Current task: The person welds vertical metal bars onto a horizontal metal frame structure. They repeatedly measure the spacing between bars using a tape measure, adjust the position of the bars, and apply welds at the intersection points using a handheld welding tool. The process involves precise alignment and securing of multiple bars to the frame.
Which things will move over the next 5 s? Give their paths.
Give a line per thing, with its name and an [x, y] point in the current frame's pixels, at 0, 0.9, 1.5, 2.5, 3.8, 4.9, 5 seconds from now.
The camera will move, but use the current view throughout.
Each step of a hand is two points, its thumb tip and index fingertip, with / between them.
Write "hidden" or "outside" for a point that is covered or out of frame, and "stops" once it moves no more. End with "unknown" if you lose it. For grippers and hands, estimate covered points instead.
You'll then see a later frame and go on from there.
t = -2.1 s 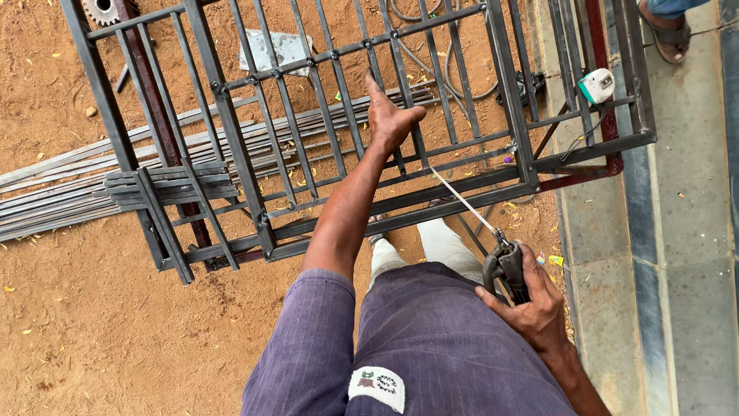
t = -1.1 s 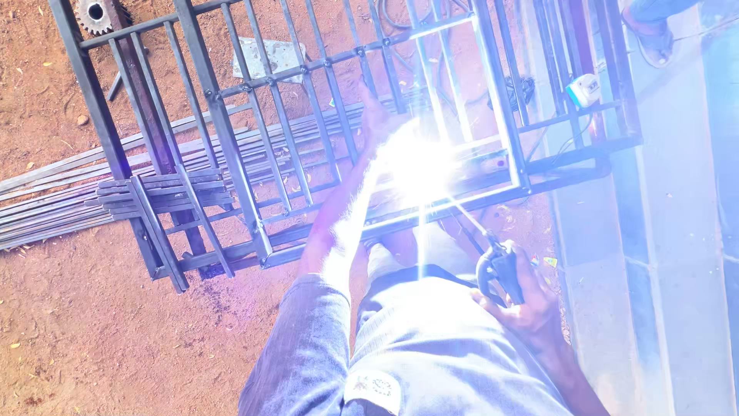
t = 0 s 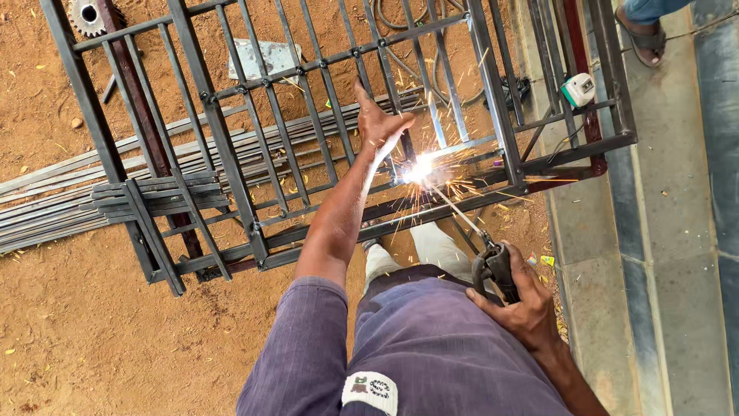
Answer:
black welding electrode holder with rod: [497, 272] [535, 258] [592, 200] [557, 173] [579, 206] stops
white and green tape measure: [578, 90] [578, 90] [578, 90] [578, 90] [449, 181] [461, 161] [462, 160]
left hand: [411, 119]/[350, 82] [401, 117]/[340, 81] [382, 116]/[321, 79] [370, 126]/[308, 94] [423, 168]/[424, 174] [317, 198]/[322, 200] [317, 197]/[322, 200]
right hand: [471, 293]/[509, 240] [496, 271]/[549, 233] [560, 189]/[601, 197] [529, 164]/[587, 154] [435, 186]/[440, 162] [458, 163]/[456, 159] [459, 162]/[457, 159]

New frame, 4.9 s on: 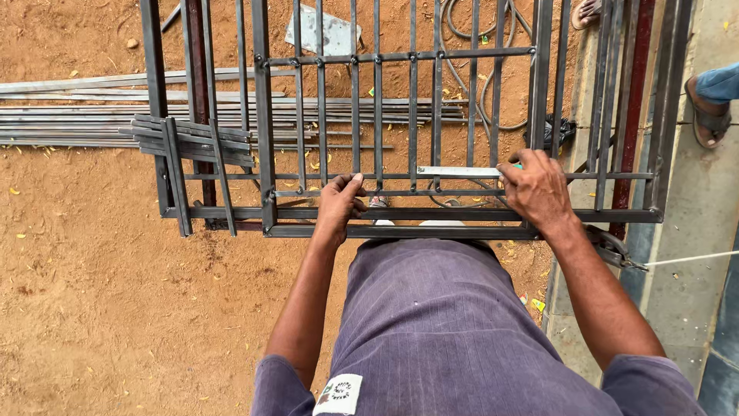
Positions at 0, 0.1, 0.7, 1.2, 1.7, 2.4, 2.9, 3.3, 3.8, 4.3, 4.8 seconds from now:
white and green tape measure: [518, 171] [520, 170] [528, 170] [548, 167] [475, 230] [495, 236] [501, 245] [518, 248] [525, 243] [526, 241] [522, 248]
short flat metal bar: [223, 178] [223, 178] [223, 178] [223, 178] [237, 187] [280, 168] [457, 142] [471, 135] [484, 128] stops
left hand: [358, 176]/[362, 179] [358, 175]/[361, 180] [355, 180]/[357, 182] [319, 178]/[318, 178] [253, 193]/[247, 189] [281, 162]/[280, 159] [456, 127]/[455, 130] [467, 128]/[461, 136] [469, 129]/[463, 134] [484, 125]/[473, 134] [477, 129]/[467, 132]
right hand: [504, 176]/[503, 172] [506, 175]/[504, 172] [516, 175]/[510, 171] [541, 169]/[546, 141] [462, 232]/[463, 212] [470, 238]/[474, 219] [481, 245]/[487, 227] [496, 249]/[499, 237] [500, 245]/[504, 234] [500, 244]/[506, 232] [497, 251]/[501, 238]

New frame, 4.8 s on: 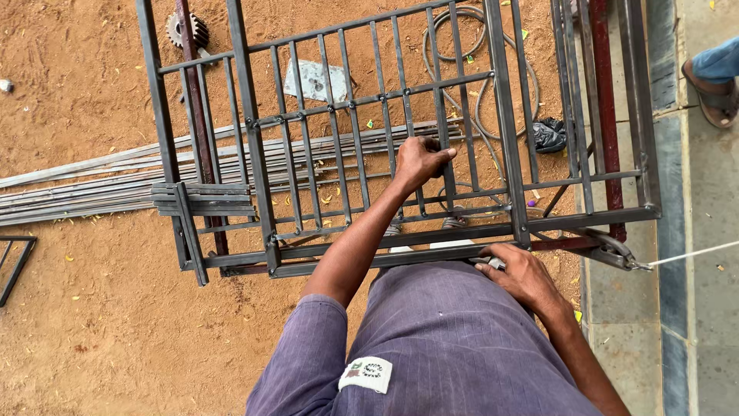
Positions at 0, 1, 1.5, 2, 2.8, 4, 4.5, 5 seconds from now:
white and green tape measure: [495, 263] [471, 244] [432, 261] [425, 267] [484, 280] [489, 267] [481, 266] [480, 258]
short flat metal bar: [445, 150] [245, 171] [225, 191] [232, 223] stops
short flat metal bar: [194, 233] [194, 233] [194, 233] [174, 226] [440, 157] [446, 161] [440, 159] [280, 162]
left hand: [452, 151]/[444, 154] [272, 186]/[269, 185] [248, 202]/[230, 203] [182, 229]/[176, 228] [448, 151]/[444, 151] [454, 158]/[442, 148] [451, 157]/[443, 151] [290, 173]/[287, 167]
right hand: [478, 268]/[483, 255] [454, 252]/[461, 236] [415, 272]/[425, 256] [409, 270]/[417, 257] [465, 282]/[477, 272] [473, 269]/[482, 258] [467, 269]/[476, 259] [461, 263]/[472, 252]

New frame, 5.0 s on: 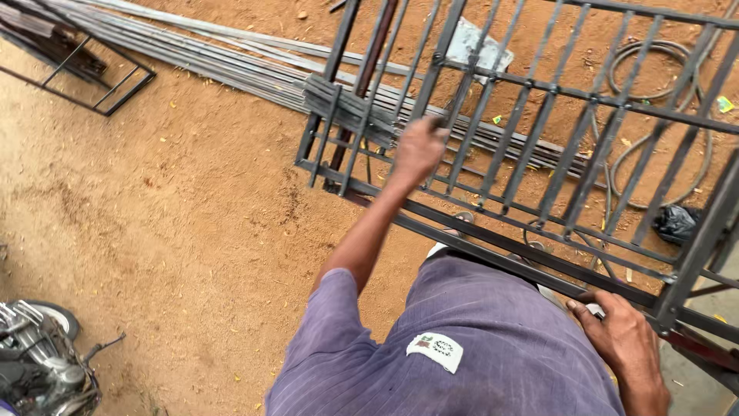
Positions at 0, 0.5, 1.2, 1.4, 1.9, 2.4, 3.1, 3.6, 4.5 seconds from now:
white and green tape measure: [593, 310] [560, 302] [544, 300] [558, 307] [610, 342] [624, 341] [627, 337] stops
short flat metal bar: [448, 116] [370, 124] [351, 151] stops
short flat metal bar: [326, 136] [326, 136] [342, 144] [468, 144] [684, 200] stops
left hand: [445, 131]/[443, 124] [373, 141]/[365, 134] [344, 124]/[350, 127] [454, 141]/[453, 125] [656, 196]/[651, 183] [647, 196]/[643, 180] [645, 196]/[642, 179] [645, 195]/[642, 181] [636, 196]/[635, 183]
right hand: [570, 304]/[584, 299] [542, 301]/[553, 293] [530, 299]/[541, 293] [543, 303]/[553, 299] [593, 336]/[604, 333] [610, 337]/[622, 332] [610, 332]/[623, 330] stops

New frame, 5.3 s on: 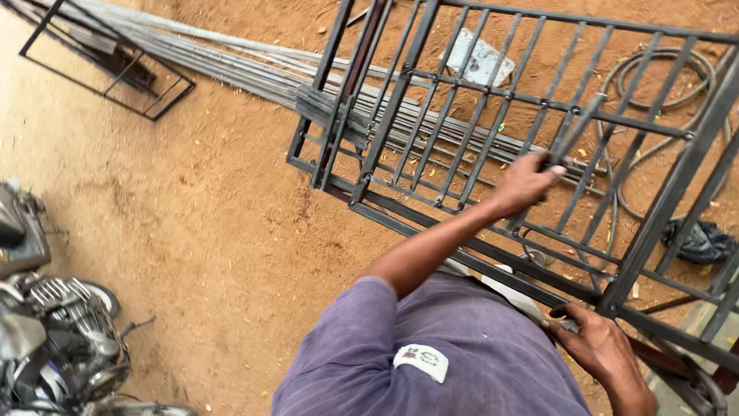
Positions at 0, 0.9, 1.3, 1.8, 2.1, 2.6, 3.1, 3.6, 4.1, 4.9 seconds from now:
white and green tape measure: [566, 325] [464, 297] [486, 301] [485, 309] [487, 301] [483, 282] [487, 279] [542, 308] [563, 313] [571, 309]
short flat metal bar: [338, 143] [350, 141] [331, 119] [366, 82] [364, 80] [366, 52] stops
short flat metal bar: [327, 141] [343, 134] [330, 116] [366, 76] [365, 74] [367, 47] stops
short flat metal bar: [560, 156] [330, 135] [324, 111] [363, 68] [362, 63] [367, 39] stops
short flat metal bar: hidden hidden hidden hidden hidden [352, 119] [362, 108] [569, 176] [560, 183] [570, 177]
left hand: [561, 170]/[559, 164] [349, 171]/[324, 149] [326, 131]/[327, 118] [345, 81]/[377, 69] [364, 103]/[365, 74] [352, 126]/[355, 119] [376, 101]/[383, 92] [578, 172]/[577, 175] [570, 175]/[567, 176] [575, 172]/[576, 176]
right hand: [546, 324]/[558, 315] [451, 300]/[461, 293] [466, 297]/[480, 298] [469, 302]/[478, 305] [466, 296]/[478, 298] [463, 279]/[478, 277] [470, 278]/[484, 276] [526, 302]/[539, 297] [548, 307]/[563, 303] [552, 303]/[565, 303]

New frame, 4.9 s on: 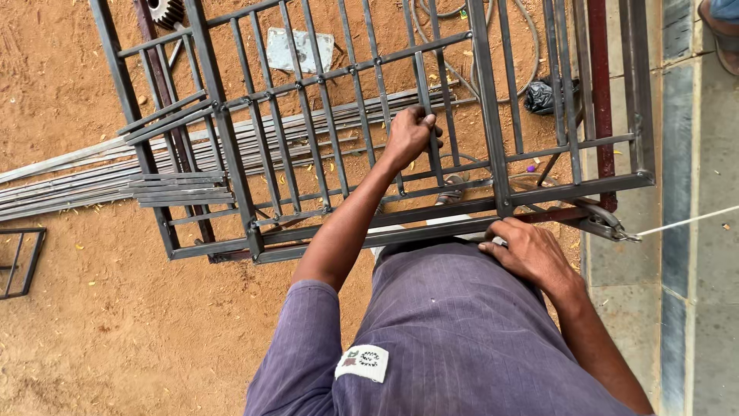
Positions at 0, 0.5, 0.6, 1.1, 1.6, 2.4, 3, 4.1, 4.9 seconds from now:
white and green tape measure: [499, 242] [494, 240] [494, 238] [488, 237] [490, 220] [472, 224] [458, 226] [507, 232] [513, 231]
short flat metal bar: [430, 120] [425, 118] [425, 116] [421, 120] [414, 139] [408, 182] [368, 174] [426, 131] [437, 132]
left hand: [431, 115]/[434, 116] [428, 114]/[428, 114] [427, 114]/[429, 115] [424, 114]/[423, 113] [421, 144]/[421, 141] [407, 183]/[412, 182] [373, 168]/[373, 165] [431, 122]/[430, 126] [443, 128]/[439, 128]
right hand: [482, 248]/[492, 238] [480, 247]/[490, 237] [479, 246]/[489, 236] [474, 245]/[483, 234] [476, 228]/[481, 212] [465, 230]/[463, 216] [450, 210]/[441, 207] [504, 219]/[490, 208] [514, 223]/[500, 207]

